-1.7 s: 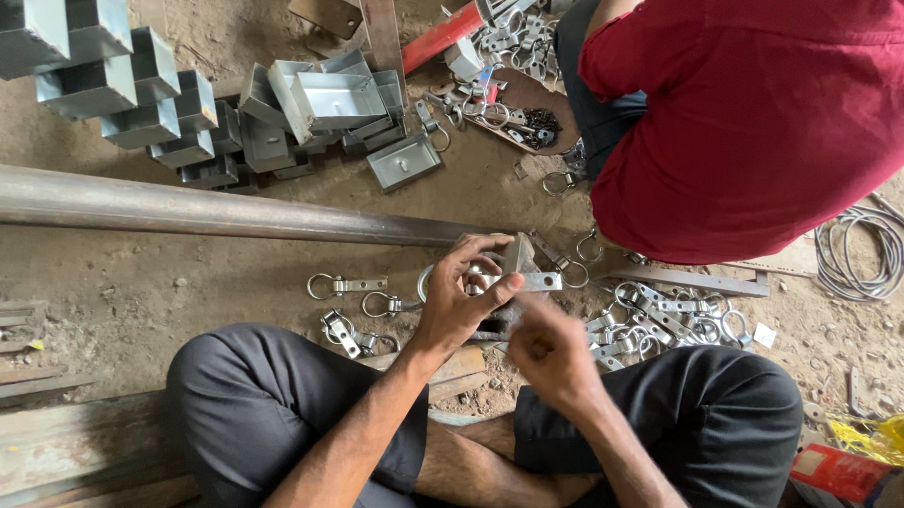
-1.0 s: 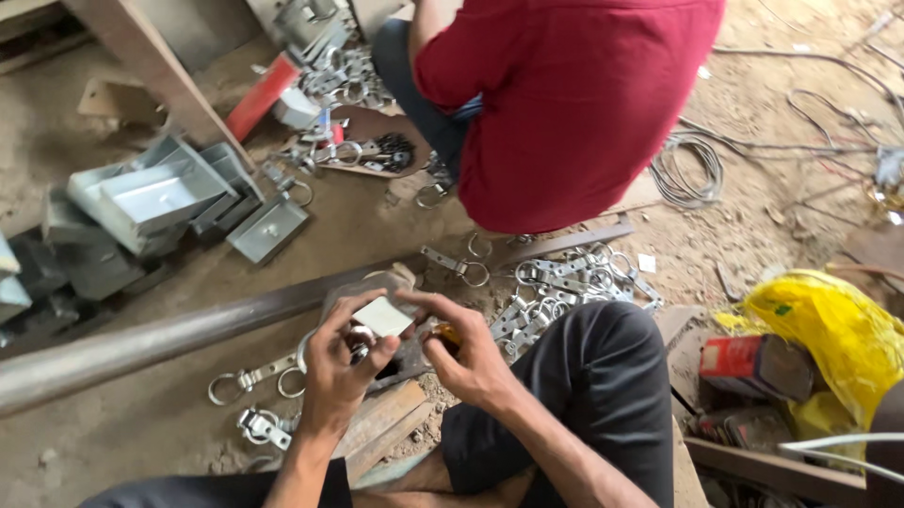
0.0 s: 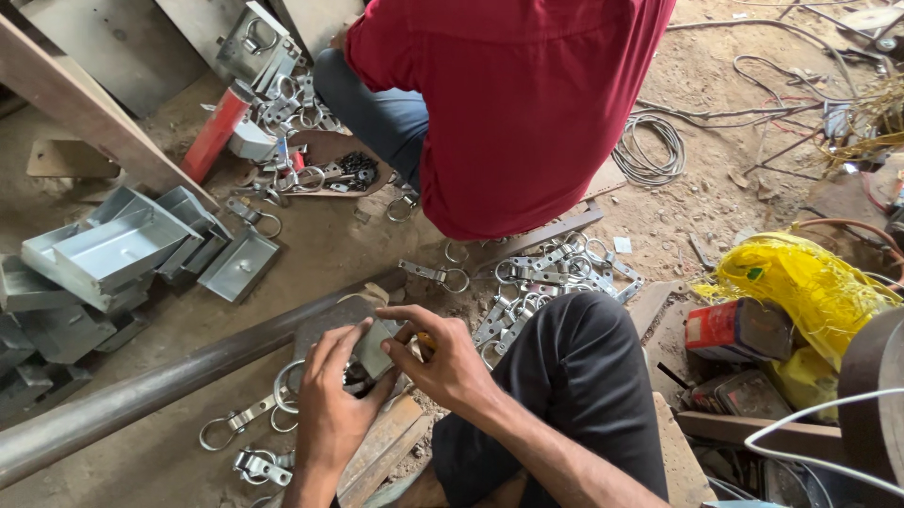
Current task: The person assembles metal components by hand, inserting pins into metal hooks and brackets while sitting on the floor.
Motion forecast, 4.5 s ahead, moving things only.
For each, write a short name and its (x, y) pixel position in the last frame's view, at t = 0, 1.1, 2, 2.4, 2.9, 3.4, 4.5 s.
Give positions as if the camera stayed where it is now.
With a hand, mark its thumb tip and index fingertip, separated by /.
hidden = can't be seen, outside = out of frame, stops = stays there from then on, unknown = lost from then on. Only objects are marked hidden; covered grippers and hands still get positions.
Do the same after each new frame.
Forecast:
left hand: (394, 372)/(365, 321) (390, 370)/(365, 328) (388, 372)/(360, 330) (383, 365)/(355, 330) (377, 358)/(348, 325) (378, 355)/(348, 321) (386, 367)/(361, 321)
right hand: (384, 347)/(377, 309) (414, 334)/(412, 318) (410, 339)/(409, 304) (413, 334)/(412, 310) (417, 331)/(414, 308) (413, 333)/(408, 306) (406, 332)/(397, 298)

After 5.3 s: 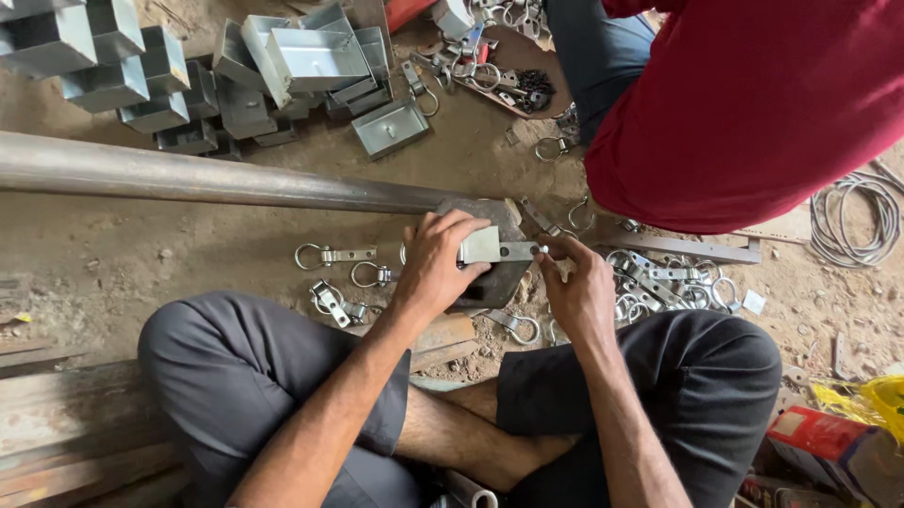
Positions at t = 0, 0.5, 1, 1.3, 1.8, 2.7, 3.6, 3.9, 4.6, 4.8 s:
metal latch bracket with square plate: (484, 247) (493, 253) (498, 254) (488, 251) (492, 251) (502, 254) (505, 250) stops
left hand: (488, 272)/(484, 225) (497, 283)/(500, 245) (501, 281)/(503, 242) (496, 275)/(493, 238) (495, 279)/(492, 254) (505, 279)/(504, 256) (500, 274)/(500, 249) (505, 270)/(505, 243) stops
right hand: (538, 256)/(542, 241) (536, 257)/(536, 242) (539, 259)/(542, 240) (540, 261)/(544, 248) (539, 261)/(544, 247) (540, 264)/(543, 247) (547, 257)/(556, 237) (550, 260)/(559, 236) (565, 242)/(568, 231) (547, 253)/(559, 238)

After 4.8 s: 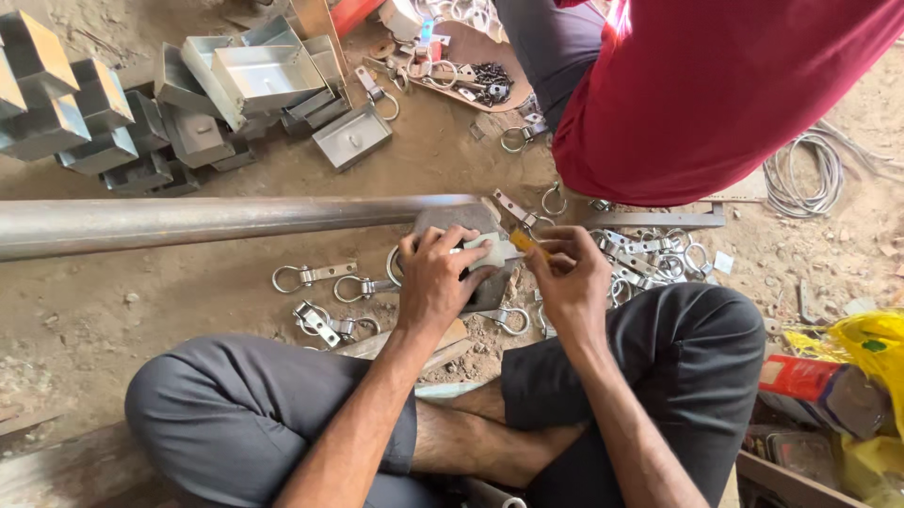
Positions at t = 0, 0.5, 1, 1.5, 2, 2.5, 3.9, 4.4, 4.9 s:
small yellow hand tool: (523, 241) (516, 248) (558, 246) (523, 246) hidden hidden hidden hidden hidden
right hand: (531, 254)/(541, 237) (520, 261)/(523, 252) (550, 245)/(559, 242) (528, 253)/(529, 242) (507, 256)/(509, 238) (501, 249)/(508, 240) (503, 249)/(507, 236) (503, 249)/(509, 243) (540, 273)/(540, 269)

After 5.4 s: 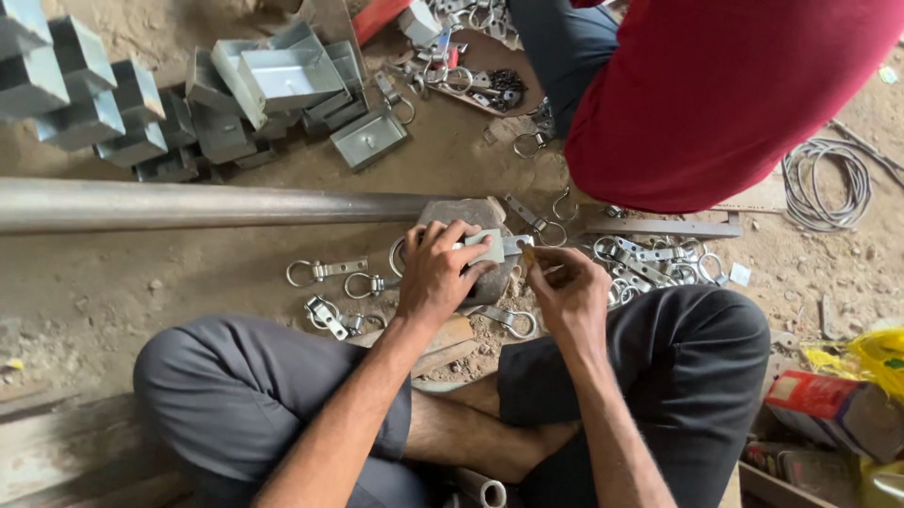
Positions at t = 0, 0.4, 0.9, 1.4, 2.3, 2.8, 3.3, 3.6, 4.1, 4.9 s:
small yellow hand tool: (528, 254) (513, 257) (524, 265) (528, 274) (532, 281) (531, 273) (530, 282) (546, 272) (540, 263) (540, 258)
right hand: (532, 265)/(535, 251) (515, 264)/(515, 251) (511, 259)/(516, 249) (516, 266)/(518, 255) (518, 272)/(520, 263) (520, 263)/(520, 252) (517, 279)/(521, 268) (531, 263)/(540, 254) (534, 254)/(537, 245) (528, 253)/(537, 240)

